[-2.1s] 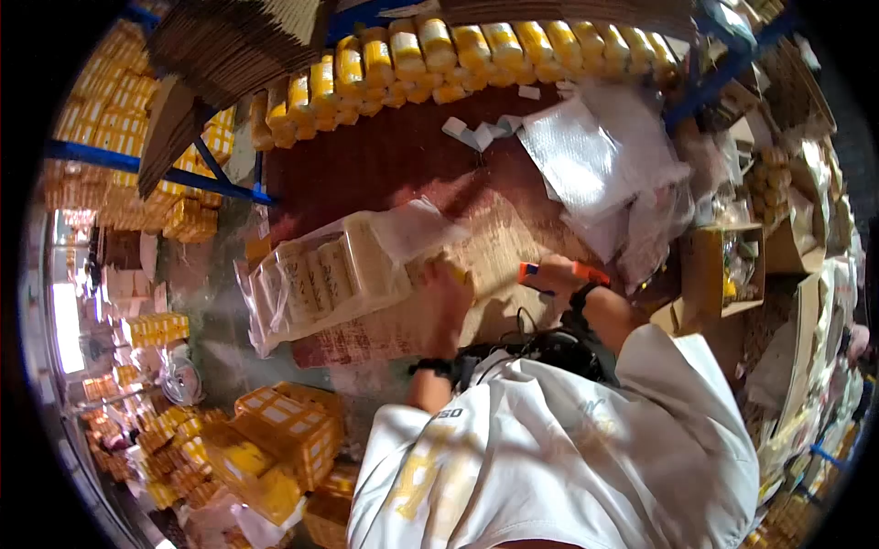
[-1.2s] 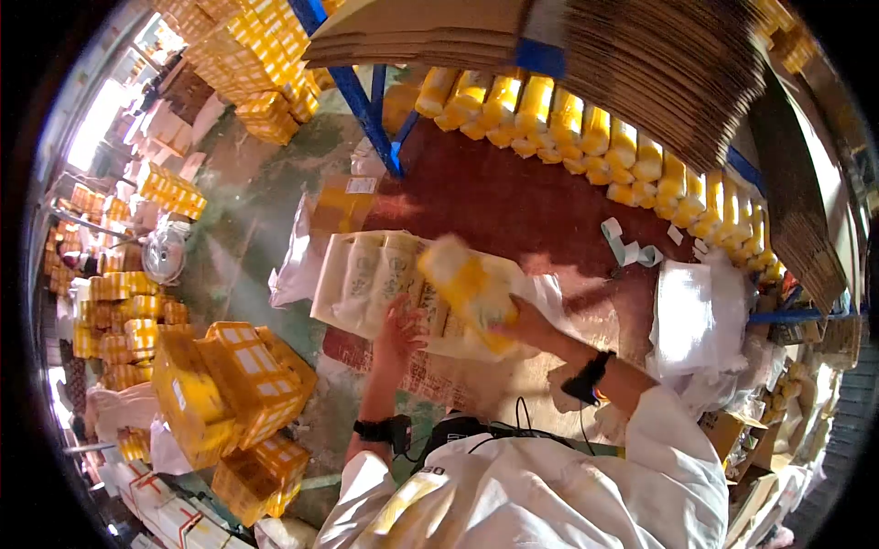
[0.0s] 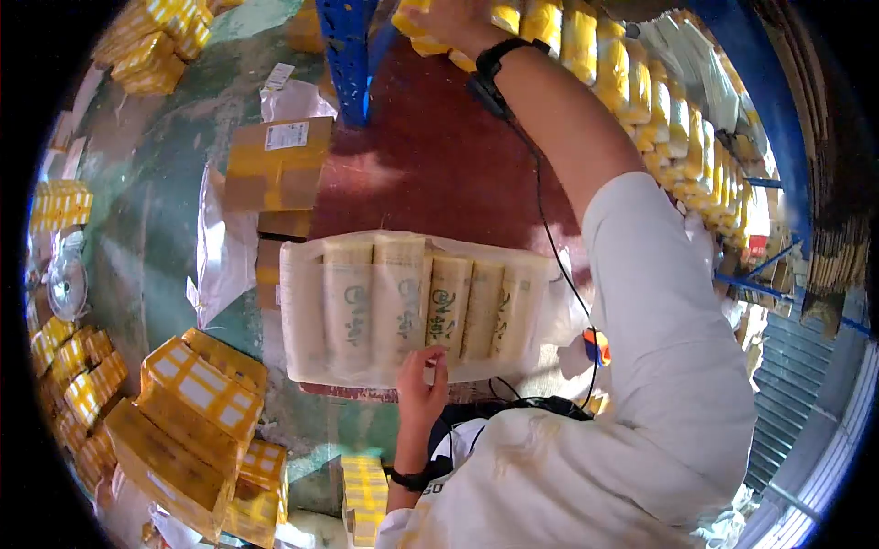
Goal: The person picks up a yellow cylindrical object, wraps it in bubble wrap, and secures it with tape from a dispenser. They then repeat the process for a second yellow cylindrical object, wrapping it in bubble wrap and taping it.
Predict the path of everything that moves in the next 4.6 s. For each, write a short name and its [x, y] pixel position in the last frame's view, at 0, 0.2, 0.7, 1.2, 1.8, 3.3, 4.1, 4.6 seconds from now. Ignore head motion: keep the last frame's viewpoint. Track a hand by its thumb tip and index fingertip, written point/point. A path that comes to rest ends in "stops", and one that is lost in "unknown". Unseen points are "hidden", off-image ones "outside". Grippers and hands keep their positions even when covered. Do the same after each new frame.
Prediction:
wrapped cylinder with yellow tape bands: [423, 16] [422, 18] outside outside outside outside outside hidden
pale yellow cylindrical noodle pack: [398, 302] [398, 302] [398, 302] [419, 285] [516, 471] [625, 409] [632, 421] [597, 400]
clear bubble wrap sleeve: [679, 278] [679, 278] [679, 278] [679, 278] [678, 279] [677, 385] [685, 360] [635, 387]
left hand: [440, 363]/[438, 352] [463, 350]/[457, 328] [425, 265]/[378, 239] [450, 308]/[413, 270] [572, 459]/[546, 411] [646, 397]/[643, 393] [652, 413]/[646, 395] [594, 401]/[596, 400]
right hand: [412, 16]/outside [431, 38]/outside [479, 114]/[492, 86] [645, 281]/[670, 269] [658, 266]/[666, 275] [640, 388]/[635, 380] [652, 402]/[642, 394] [635, 377]/[621, 375]

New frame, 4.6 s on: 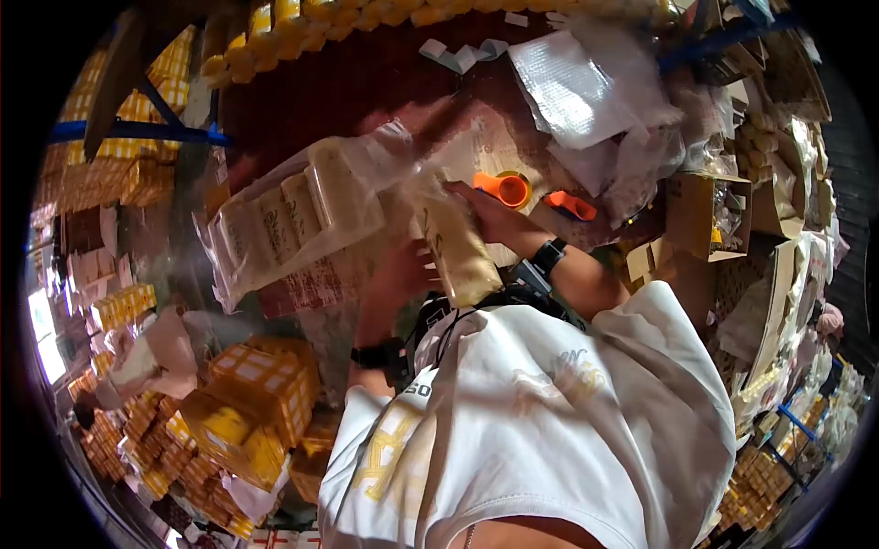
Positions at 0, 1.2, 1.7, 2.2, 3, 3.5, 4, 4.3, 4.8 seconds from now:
pale yellow cylindrical noodle pack: [452, 242] [431, 254] [443, 248] [446, 228] [452, 224] [452, 231] [445, 223] [447, 229] [433, 215]
clear bubble wrap sleeve: [437, 199] [431, 243] [439, 240] [446, 228] [453, 224] [455, 231] [448, 223] [449, 230] [433, 217]
left hand: [410, 236]/[437, 239] [411, 241]/[433, 230] [421, 241]/[453, 238] [442, 252]/[454, 241] [435, 233]/[434, 228] [425, 232]/[421, 230] [438, 218]/[431, 213] [455, 231]/[440, 224] [449, 215]/[433, 185]
right hand: [447, 190]/[433, 196] [450, 247]/[441, 248] [456, 232]/[456, 241] [459, 230]/[460, 227] [487, 240]/[488, 236] [483, 239]/[489, 233] [455, 234]/[456, 213] [458, 232]/[466, 217] [485, 206]/[504, 192]

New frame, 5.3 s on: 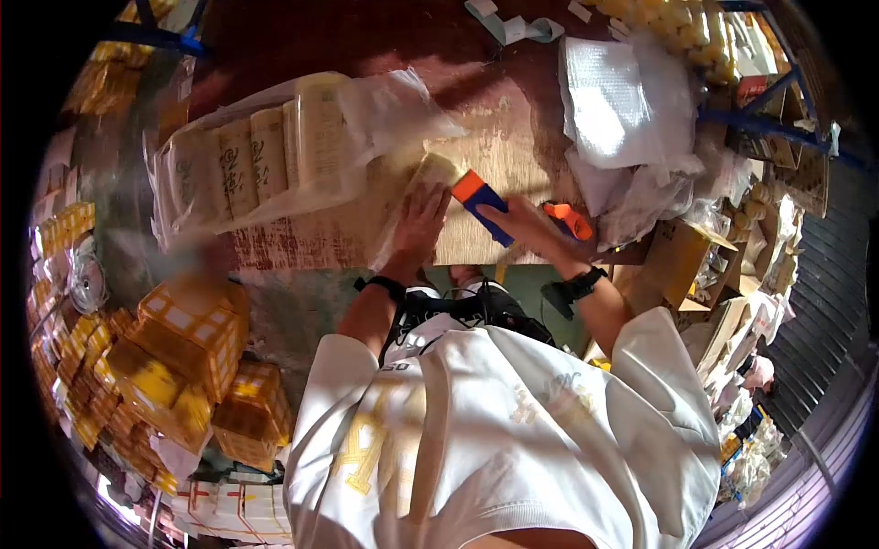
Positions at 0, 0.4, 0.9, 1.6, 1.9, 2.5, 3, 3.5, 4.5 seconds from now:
orange and blue dispenser with yellow tape: [485, 206] [454, 187] [482, 202] [466, 219] [461, 214] [453, 216] [450, 214] [464, 195] [486, 206]
left hand: [439, 220]/[448, 193] [436, 220]/[412, 187] [431, 212]/[402, 173] [434, 216]/[418, 175] [433, 218]/[419, 178] [423, 205]/[431, 205] [423, 199]/[430, 199] [416, 169]/[411, 172] [455, 205]/[437, 180]
right hand: [478, 205]/[492, 224] [436, 187]/[469, 200] [476, 216]/[484, 212] [481, 249]/[470, 214] [468, 237]/[469, 210] [454, 231]/[466, 212] [451, 225]/[464, 219] [462, 202]/[479, 218] [475, 202]/[498, 225]

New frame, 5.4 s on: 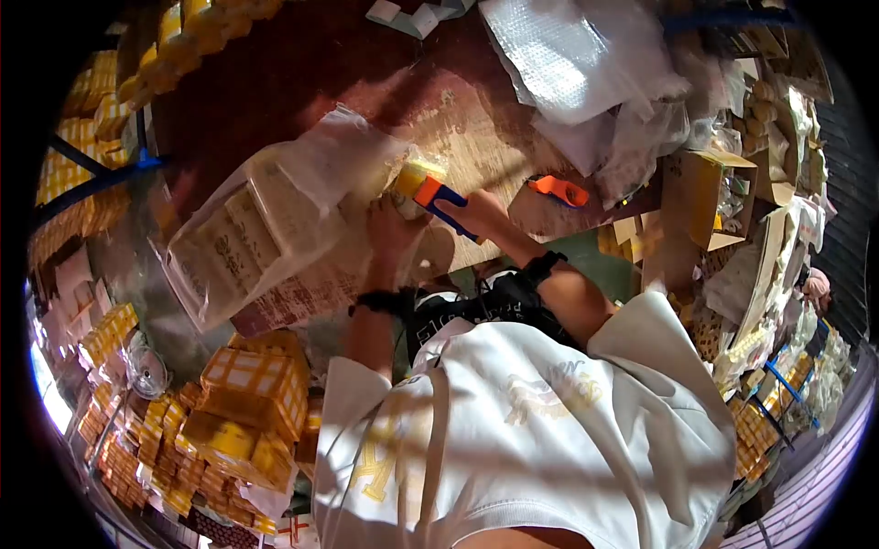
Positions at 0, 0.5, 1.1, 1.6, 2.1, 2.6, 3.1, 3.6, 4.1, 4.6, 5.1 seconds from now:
orange and blue dispenser with yellow tape: [448, 207] [441, 204] [436, 201] [438, 202] [456, 206] [502, 213] [484, 187] [408, 215] [413, 221] [423, 224] [437, 218]
left hand: [426, 217]/[391, 191] [420, 215]/[383, 183] [419, 209]/[393, 177] [415, 207]/[387, 174] [415, 196]/[381, 154] [411, 196]/[393, 158] [419, 205]/[392, 175] [399, 232]/[386, 224] [406, 227]/[371, 206] [408, 227]/[370, 202] [393, 224]/[373, 212]
right hand: [436, 205]/[465, 224] [430, 203]/[461, 218] [426, 203]/[457, 218] [432, 207]/[462, 218] [445, 201]/[475, 213] [441, 204]/[465, 207] [478, 196]/[488, 192] [389, 206]/[415, 216] [396, 215]/[423, 230] [412, 224]/[438, 238] [434, 214]/[450, 224]

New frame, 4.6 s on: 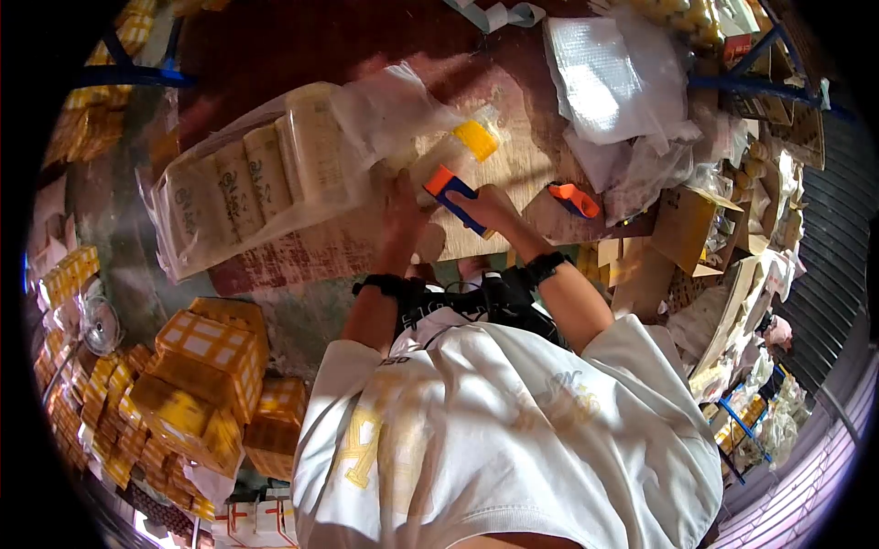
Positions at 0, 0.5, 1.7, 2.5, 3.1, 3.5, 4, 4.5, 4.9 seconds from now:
orange and blue dispenser with yellow tape: [459, 200] [478, 196] [450, 201] [461, 202] [468, 195] [444, 195] [452, 200] [452, 198] [447, 193]
left hand: [436, 203]/[405, 169] [425, 195]/[407, 179] [436, 211]/[411, 177] [436, 201]/[411, 171] [415, 188]/[413, 178] [420, 194]/[421, 191] [442, 210]/[423, 174] [437, 212]/[415, 176] [436, 212]/[409, 169]
right hand: [449, 197]/[469, 217] [481, 190]/[485, 205] [435, 188]/[453, 213] [458, 202]/[468, 214] [475, 189]/[468, 201] [436, 178]/[451, 208] [441, 185]/[462, 212] [442, 191]/[468, 215] [436, 186]/[465, 211]

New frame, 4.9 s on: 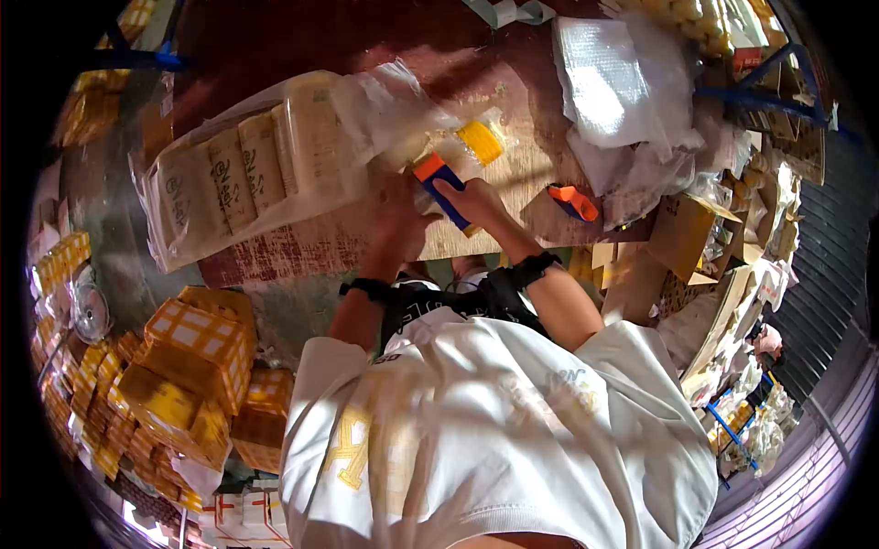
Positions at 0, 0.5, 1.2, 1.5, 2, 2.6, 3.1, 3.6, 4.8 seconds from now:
pale yellow cylindrical noodle pack: [448, 159] [455, 166] [468, 159] [469, 155] [468, 156] [453, 151] [453, 156] [460, 159] [454, 181]
clear bubble wrap sleeve: [448, 159] [455, 166] [468, 159] [469, 155] [468, 156] [453, 151] [453, 156] [460, 159] [451, 182]
orange and blue dispenser with yellow tape: [446, 191] [445, 193] [466, 201] [469, 200] [470, 200] [467, 196] [476, 207] [497, 218] [545, 178]
left hand: [434, 209]/[407, 165] [438, 212]/[413, 176] [455, 209]/[427, 172] [461, 209]/[436, 173] [465, 214]/[443, 173] [455, 203]/[418, 173] [453, 205]/[429, 165] [454, 209]/[422, 175] [446, 180]/[482, 184]
right hand: [435, 184]/[463, 209] [436, 191]/[464, 210] [457, 203]/[485, 219] [460, 204]/[488, 219] [462, 203]/[490, 218] [462, 200]/[487, 216] [471, 207]/[489, 217] [486, 214]/[504, 228] [536, 186]/[544, 174]

